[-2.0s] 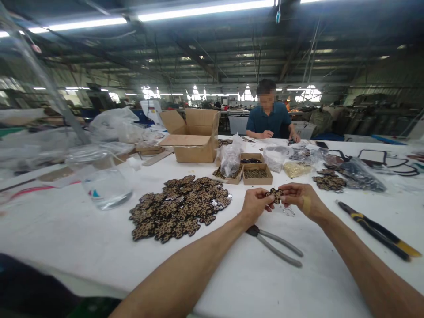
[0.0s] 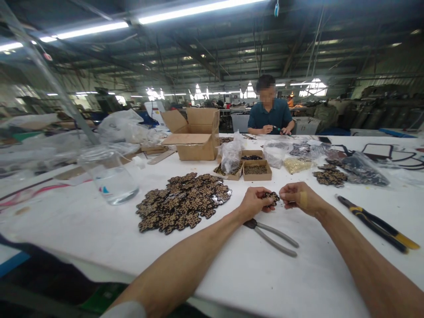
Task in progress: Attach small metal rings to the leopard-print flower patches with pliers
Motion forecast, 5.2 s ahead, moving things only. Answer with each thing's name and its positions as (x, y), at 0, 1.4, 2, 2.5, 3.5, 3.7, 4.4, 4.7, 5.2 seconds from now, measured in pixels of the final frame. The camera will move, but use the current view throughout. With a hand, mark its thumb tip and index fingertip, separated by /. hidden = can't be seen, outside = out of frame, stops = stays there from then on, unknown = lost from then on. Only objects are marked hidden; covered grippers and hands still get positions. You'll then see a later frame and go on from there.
left hand: (278, 200)/(274, 196) (281, 206)/(279, 204) (279, 206)/(279, 204) (275, 202)/(274, 201) (274, 198)/(272, 199) (273, 190)/(272, 193) (270, 194)/(268, 196) (270, 192)/(269, 195) (274, 197)/(271, 197)
right hand: (281, 197)/(282, 197) (286, 207)/(285, 205) (281, 206)/(280, 203) (277, 202)/(277, 204) (276, 196)/(275, 198) (278, 188)/(275, 190) (306, 185)/(305, 184) (314, 191)/(313, 191) (303, 197)/(303, 197)

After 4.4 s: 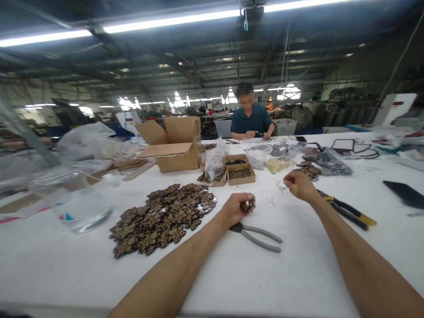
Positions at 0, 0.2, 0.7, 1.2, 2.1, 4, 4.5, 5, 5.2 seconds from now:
yellow and black pliers: (344, 209) (344, 209) (344, 209) (344, 209) (344, 209) hidden hidden (285, 189) (278, 191)
right hand: (287, 185)/(286, 184) (294, 189)/(294, 190) (286, 196)/(286, 196) unknown

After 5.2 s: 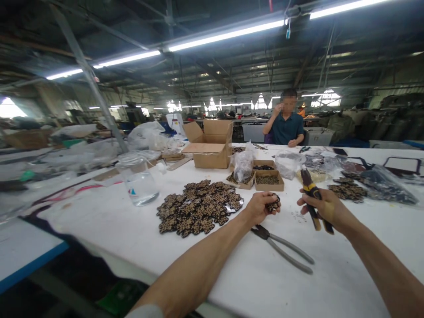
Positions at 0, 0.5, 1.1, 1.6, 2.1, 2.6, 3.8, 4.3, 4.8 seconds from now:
leopard-print flower patch: (273, 205) (269, 198) (267, 192) (266, 191) (266, 192) (266, 192) (273, 194) stops
yellow and black pliers: (314, 200) (299, 198) (292, 199) (289, 197) (290, 196) (290, 196) (299, 202) stops
left hand: (277, 198)/(276, 200) (273, 191)/(272, 193) (274, 190)/(274, 190) (274, 191)/(274, 190) (274, 191)/(273, 190) (274, 192)/(274, 190) (278, 198)/(280, 194) stops
right hand: (301, 196)/(301, 194) (301, 205)/(295, 186) (298, 209)/(290, 189) (304, 210)/(291, 188) (304, 209)/(292, 187) (305, 208)/(293, 189) (306, 198)/(304, 194) (306, 200)/(303, 195) (305, 201)/(302, 197)

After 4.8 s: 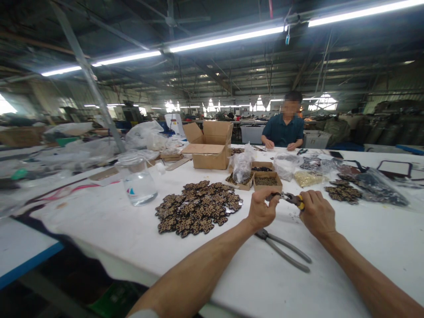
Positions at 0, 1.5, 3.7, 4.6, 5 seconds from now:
yellow and black pliers: (299, 202) (325, 192) (345, 207) (393, 240) (393, 240)
left hand: (279, 199)/(281, 196) (278, 198)/(279, 195) (258, 193)/(260, 188) (260, 196)/(264, 193) (261, 197)/(264, 194)
right hand: (304, 202)/(301, 198) (321, 195)/(322, 189) (332, 192)/(333, 190) unknown

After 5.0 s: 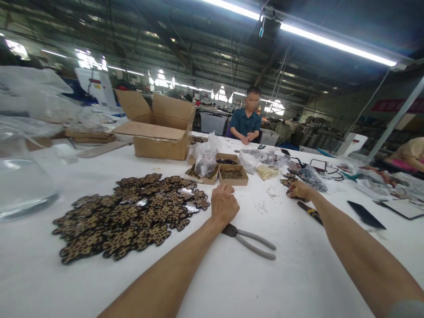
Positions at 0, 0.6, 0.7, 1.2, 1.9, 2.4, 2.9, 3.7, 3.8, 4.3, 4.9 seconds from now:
leopard-print flower patch: (291, 193) (269, 196) (264, 198) (256, 204) (252, 202) (250, 206) (249, 209) (255, 211) stops
left hand: (231, 197)/(235, 193) (253, 205)/(250, 201) (260, 209)/(255, 205) (257, 198)/(253, 198) (258, 197)/(253, 199) (258, 199)/(252, 201) (257, 204)/(253, 206) (262, 214)/(261, 214) stops
right hand: (290, 195)/(290, 191) (270, 188)/(269, 184) (266, 191)/(265, 187) (260, 209)/(260, 209) (266, 200)/(265, 201) (273, 213)/(272, 212) (271, 214)/(272, 215) (266, 210)/(263, 207) (265, 210)/(263, 207) (265, 211)/(262, 208) (267, 214)/(264, 212)

